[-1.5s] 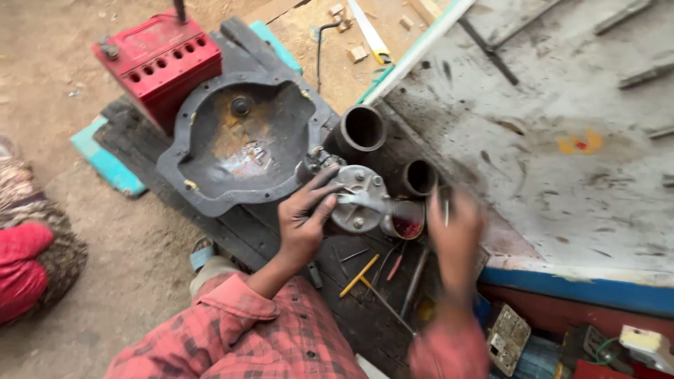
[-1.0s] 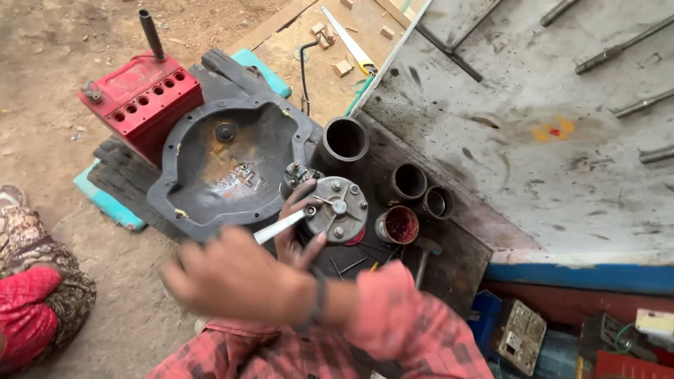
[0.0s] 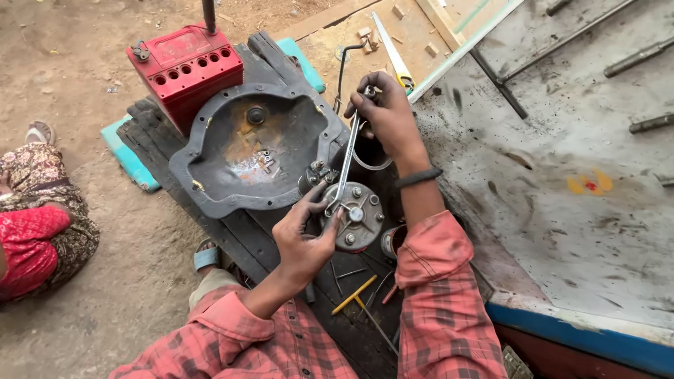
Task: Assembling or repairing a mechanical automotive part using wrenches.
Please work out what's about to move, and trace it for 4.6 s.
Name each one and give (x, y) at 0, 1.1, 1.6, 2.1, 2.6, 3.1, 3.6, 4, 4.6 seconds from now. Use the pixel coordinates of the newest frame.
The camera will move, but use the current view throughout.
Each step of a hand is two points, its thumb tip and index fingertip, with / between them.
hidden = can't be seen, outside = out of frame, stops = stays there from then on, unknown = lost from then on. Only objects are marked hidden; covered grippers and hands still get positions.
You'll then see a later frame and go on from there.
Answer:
long silver ring wrench: (351, 147) (260, 167) (254, 181) (288, 141) (385, 214) (339, 268) (336, 261) (323, 256) (264, 199)
starter motor with round grey end cap: (353, 215) (345, 201) (344, 204) (349, 191) (348, 201) (359, 196) (350, 195) (356, 193) (344, 195)
left hand: (339, 211)/(324, 203) (336, 196)/(318, 175) (342, 200)/(320, 184) (376, 228)/(322, 173) (372, 232)/(327, 176) (364, 235)/(337, 181) (329, 224)/(332, 182) (329, 226)/(335, 185) (334, 224)/(330, 162)
right hand: (352, 94)/(360, 87) (198, 163)/(189, 136) (192, 200)/(185, 169) (245, 101)/(250, 84) (427, 204)/(436, 205) (336, 307)/(347, 302) (329, 294)/(343, 272) (315, 286)/(324, 270) (183, 201)/(199, 196)

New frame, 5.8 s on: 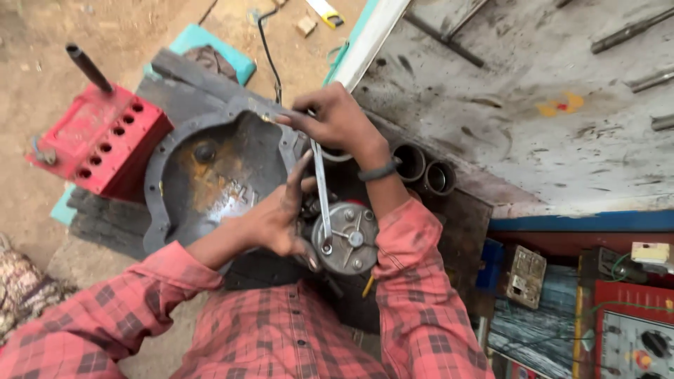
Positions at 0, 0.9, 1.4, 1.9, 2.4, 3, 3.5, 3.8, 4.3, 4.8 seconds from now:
long silver ring wrench: (320, 181) (309, 323) (276, 226) (372, 188) (381, 294) (249, 312) (301, 222) (323, 184) (324, 184) (360, 195)
starter motor with round grey end cap: (348, 238) (347, 233) (342, 228) (349, 242) (347, 239) (338, 242) (302, 237) (337, 244) (334, 241) (346, 243)
left hand: (316, 262)/(303, 150) (314, 260)/(308, 169) (314, 236)/(299, 164) (316, 265)/(324, 204) (318, 263)/(318, 199) (309, 261)/(319, 201) (301, 258)/(316, 211) (312, 265)/(316, 202) (323, 267)/(322, 206) (321, 264)/(321, 202)
right hand: (282, 116)/(293, 118) (271, 370)/outside (166, 183)/(169, 178) (378, 116)/(391, 129) (421, 300)/(425, 287) (147, 339)/(124, 319) (228, 106)/(228, 98) (306, 108)/(305, 102) (311, 104)/(302, 91) (366, 108)/(369, 102)

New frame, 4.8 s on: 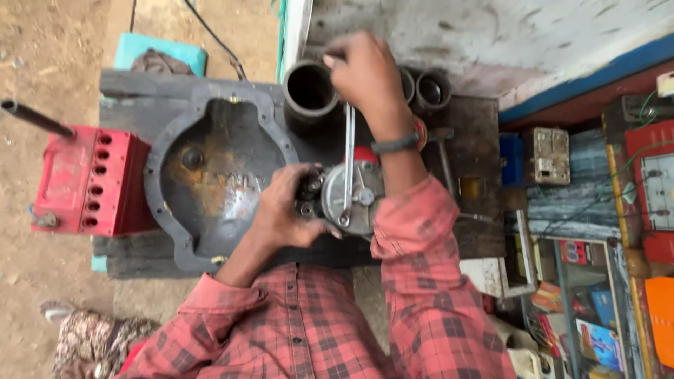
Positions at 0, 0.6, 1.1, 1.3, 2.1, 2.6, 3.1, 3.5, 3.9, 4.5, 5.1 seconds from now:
long silver ring wrench: (350, 145) (334, 152) (336, 145) (362, 143) (316, 153) (318, 155) (315, 153) (315, 137) (327, 132) (337, 137) (406, 120)
starter motor with round grey end cap: (354, 197) (353, 198) (358, 193) (376, 192) (358, 207) (335, 196) (331, 190) (328, 184) (326, 176) (328, 183) (339, 196)
left hand: (337, 226)/(313, 166) (388, 243)/(319, 190) (391, 203)/(300, 200) (400, 196)/(339, 186) (394, 216)/(344, 217) (389, 206)/(390, 184) (376, 198)/(368, 179) (376, 169)/(371, 175) (375, 170)/(371, 173) (379, 200)/(378, 194) (350, 200)/(341, 179)
right hand: (321, 51)/(321, 43) (313, 81)/(302, 96) (378, 30)/(346, 81) (425, 39)/(386, 74) (295, 78)/(293, 85) (318, 82)/(295, 91) (315, 79)/(292, 84) (314, 63)/(299, 68) (332, 70)/(323, 65) (346, 79)/(349, 70) (431, 58)/(438, 46)

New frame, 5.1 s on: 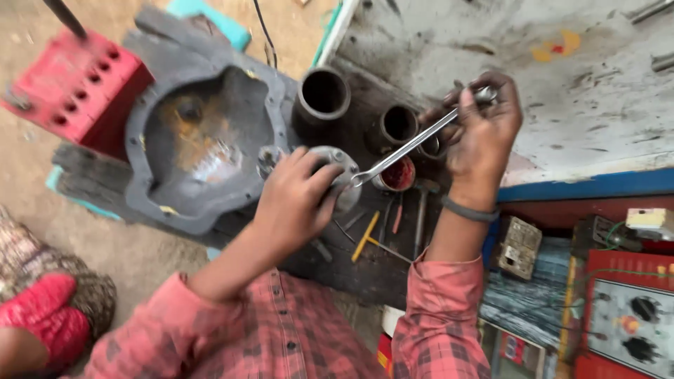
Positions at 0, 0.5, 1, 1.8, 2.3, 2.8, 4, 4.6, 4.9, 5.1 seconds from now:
long silver ring wrench: (419, 138) (401, 112) (370, 105) (340, 107) (339, 106) (334, 103) (391, 198) (347, 215) (355, 215) (354, 215)
starter motor with round grey end cap: (329, 179) (332, 177) (330, 182) (331, 180) (341, 186) (342, 186) (342, 168) (344, 178) (347, 177) (349, 175)
left hand: (338, 188)/(337, 161) (363, 180)/(360, 164) (363, 182)/(353, 174) (361, 182)/(351, 167) (375, 208)/(353, 146) (353, 226)/(350, 156) (353, 193)/(354, 131) (354, 214)/(355, 143) (373, 200)/(360, 140) (380, 191)/(363, 145)
right hand: (462, 88)/(473, 78) (435, 57)/(442, 46) (377, 40)/(376, 30) (315, 44)/(312, 31) (321, 38)/(319, 30) (321, 29)/(316, 20) (410, 285)/(396, 281) (286, 305)/(309, 294) (295, 296)/(316, 292) (295, 287)/(315, 289)

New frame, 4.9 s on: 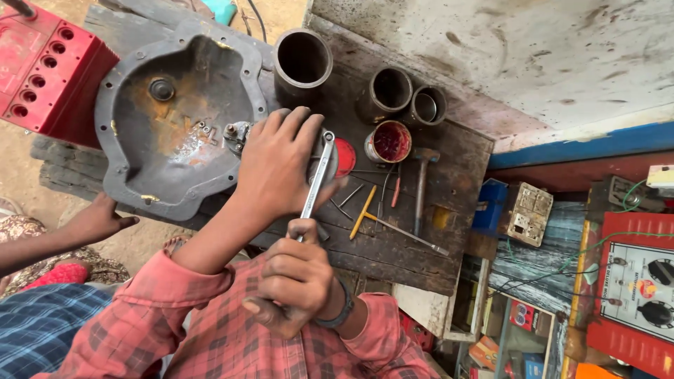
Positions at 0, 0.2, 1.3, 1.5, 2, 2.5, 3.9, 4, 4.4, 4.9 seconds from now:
long silver ring wrench: (310, 205) (309, 205) (301, 195) (300, 193) (246, 155) hidden (369, 203) (369, 204) (382, 204) (383, 209)
starter motor with round grey end cap: (305, 158) (307, 156) (296, 151) (297, 150) (297, 156) (284, 170) (289, 167) (289, 169) (289, 167) (294, 161)
left hand: (339, 180)/(315, 114) (345, 171)/(320, 119) (292, 194)/(300, 101) (294, 194)/(302, 101) (298, 197)/(299, 106) (287, 210)/(292, 141) (292, 212)/(296, 120) (293, 214)/(296, 120) (295, 218)/(299, 129) (312, 206)/(317, 186)
right hand: (243, 301)/(268, 294) (244, 291)/(266, 290) (243, 260)/(262, 279) (241, 254)/(258, 277) (91, 175)/(152, 184) outside (409, 235)/(411, 223) (409, 237)/(414, 225) (424, 238)/(429, 228) (436, 208)/(437, 197)

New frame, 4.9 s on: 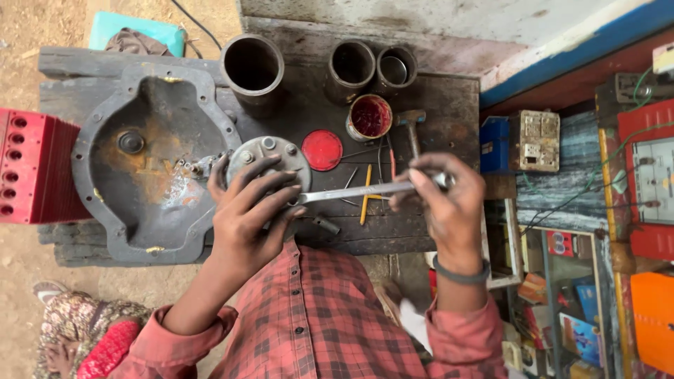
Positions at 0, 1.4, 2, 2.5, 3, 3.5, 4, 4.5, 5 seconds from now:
long silver ring wrench: (371, 191) (250, 258) (319, 134) (288, 293) (306, 133) (252, 282) (354, 159) (207, 262) (345, 136)
starter motor with round grey end cap: (269, 174) (262, 173) (272, 181) (271, 181) (275, 186) (278, 175) (269, 174) stops
left hand: (300, 209)/(297, 189) (303, 191)/(289, 177) (288, 196)/(279, 197) (317, 208)/(291, 187) (296, 202)/(287, 195) (310, 204)/(278, 182) (298, 196)/(283, 186) (273, 194)/(273, 197) (296, 193)/(285, 180)
right hand: (419, 173)/(418, 163) (226, 346)/(225, 330) (317, 99)/(319, 102) (290, 295)/(276, 284) (287, 140)/(287, 131) (267, 268)/(256, 251) (346, 158)/(339, 151) (236, 242)/(230, 230) (323, 142)/(332, 140)

